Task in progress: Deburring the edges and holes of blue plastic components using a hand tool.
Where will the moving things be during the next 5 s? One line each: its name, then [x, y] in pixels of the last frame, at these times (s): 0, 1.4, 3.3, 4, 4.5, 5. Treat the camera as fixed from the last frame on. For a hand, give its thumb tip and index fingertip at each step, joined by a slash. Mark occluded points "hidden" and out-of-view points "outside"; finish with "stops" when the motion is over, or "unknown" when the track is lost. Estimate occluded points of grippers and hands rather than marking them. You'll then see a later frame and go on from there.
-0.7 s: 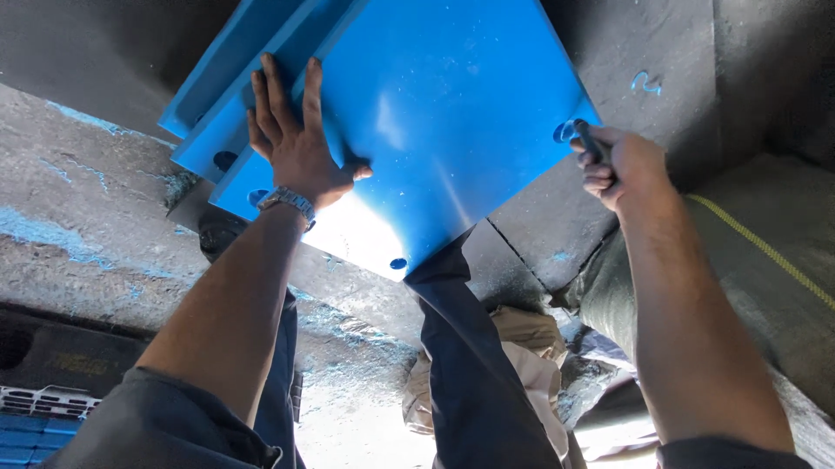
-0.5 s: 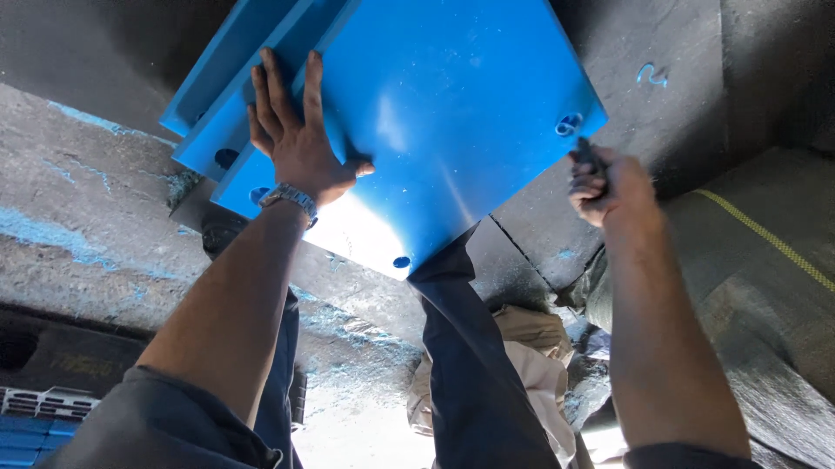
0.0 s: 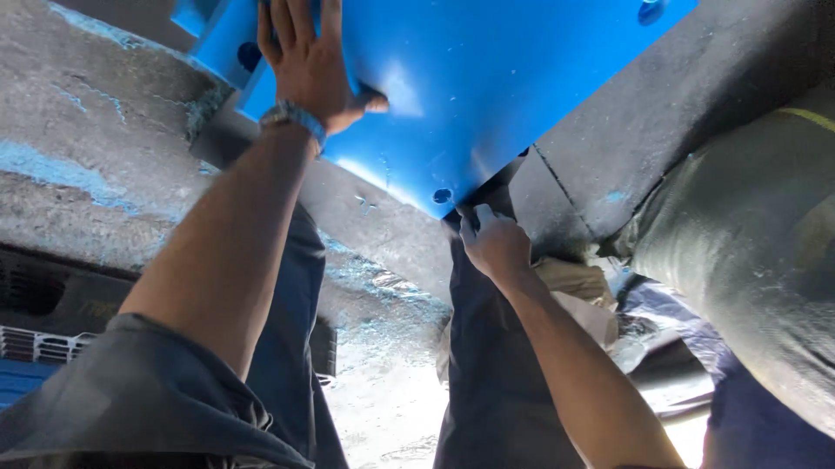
blue plastic plate with corner holes: [463, 52] [470, 89] outside outside outside outside
dark-handled deburring tool: [470, 219] [473, 241] hidden outside outside outside
left hand: [380, 101]/outside [371, 123]/[320, 43] outside outside outside outside
right hand: [466, 216]/[480, 210] [474, 214]/[466, 230] unknown

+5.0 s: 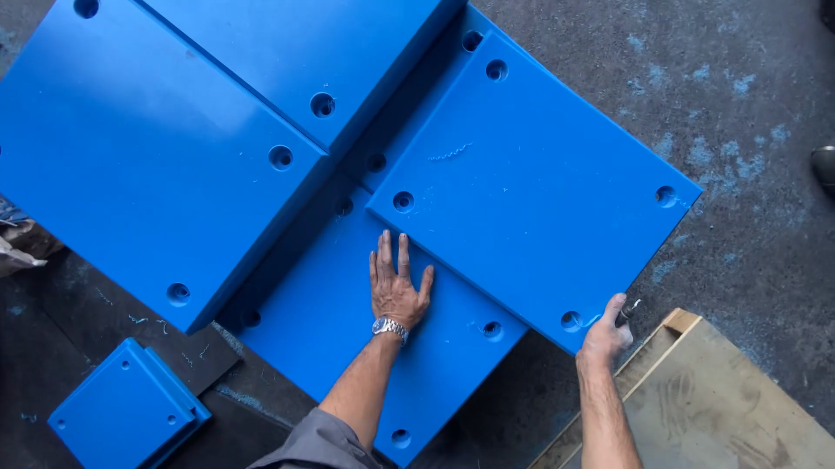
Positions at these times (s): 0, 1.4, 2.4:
blue plastic plate with corner holes: [534, 193] [524, 143] [514, 167]
dark-handled deburring tool: [625, 314] [569, 291] [564, 308]
right hand: [618, 294]/[605, 298] [545, 289]/[565, 295] [539, 295]/[552, 304]

